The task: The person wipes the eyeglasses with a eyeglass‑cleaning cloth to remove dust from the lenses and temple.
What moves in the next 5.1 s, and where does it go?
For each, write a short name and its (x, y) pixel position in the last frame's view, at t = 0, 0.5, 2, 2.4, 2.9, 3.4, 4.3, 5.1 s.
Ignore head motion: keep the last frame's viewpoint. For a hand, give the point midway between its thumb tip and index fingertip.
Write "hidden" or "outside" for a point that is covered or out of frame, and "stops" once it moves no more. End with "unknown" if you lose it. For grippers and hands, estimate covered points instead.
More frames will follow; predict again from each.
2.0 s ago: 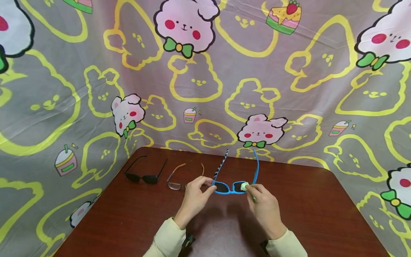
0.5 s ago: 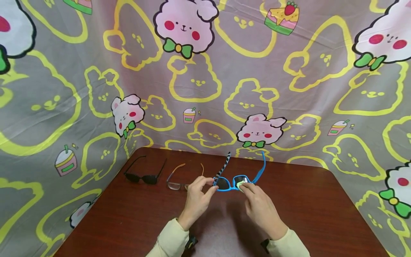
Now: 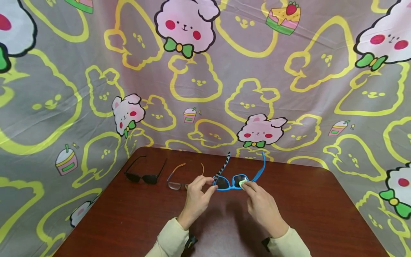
blue-framed sunglasses: (232, 185) (235, 186) (234, 183) (236, 186) (235, 185) (237, 180) (238, 181) (240, 181)
light green cleaning cloth: (243, 183) (247, 181) (244, 182) (246, 182) (241, 180) (234, 184) stops
right hand: (246, 191) (248, 187) (245, 189) (247, 187) (244, 187) (238, 191) stops

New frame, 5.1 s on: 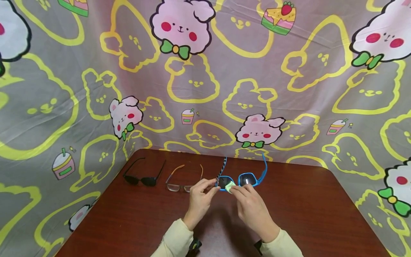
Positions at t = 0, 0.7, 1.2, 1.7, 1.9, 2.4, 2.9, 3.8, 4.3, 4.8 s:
blue-framed sunglasses: (238, 182) (237, 183) (238, 186) (241, 187) (241, 188) (243, 188) (243, 189) (235, 185) (234, 189) (232, 194)

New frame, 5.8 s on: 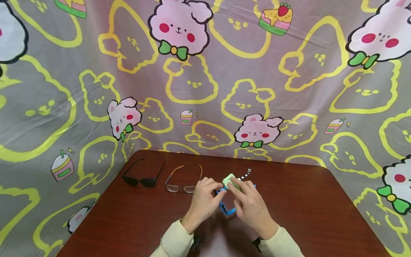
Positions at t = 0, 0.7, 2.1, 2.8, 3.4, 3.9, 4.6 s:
blue-framed sunglasses: (228, 201) (228, 207) (225, 207) (223, 207) (220, 209) stops
light green cleaning cloth: (229, 181) (231, 187) (236, 187) (241, 187) (242, 186) (244, 187) (248, 187)
left hand: (226, 191) (229, 196) (228, 197) (224, 197) (220, 198) stops
right hand: (232, 189) (233, 189) (238, 188) (243, 187) (244, 188) (246, 188) (249, 187)

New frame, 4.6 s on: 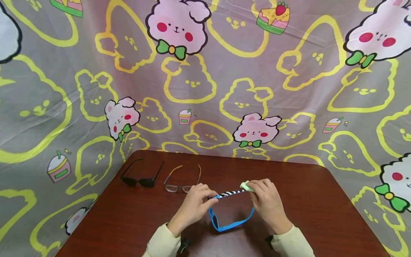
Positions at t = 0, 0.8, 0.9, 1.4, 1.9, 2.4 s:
blue-framed sunglasses: (219, 211) (200, 215) (192, 217) (178, 228) (173, 234) (172, 236)
light green cleaning cloth: (247, 186) (270, 192) (273, 196) (282, 207) (283, 212) (279, 209)
left hand: (218, 200) (193, 199) (185, 201) (164, 210) (154, 223) (151, 227)
right hand: (248, 187) (268, 190) (272, 193) (280, 201) (279, 208) (276, 206)

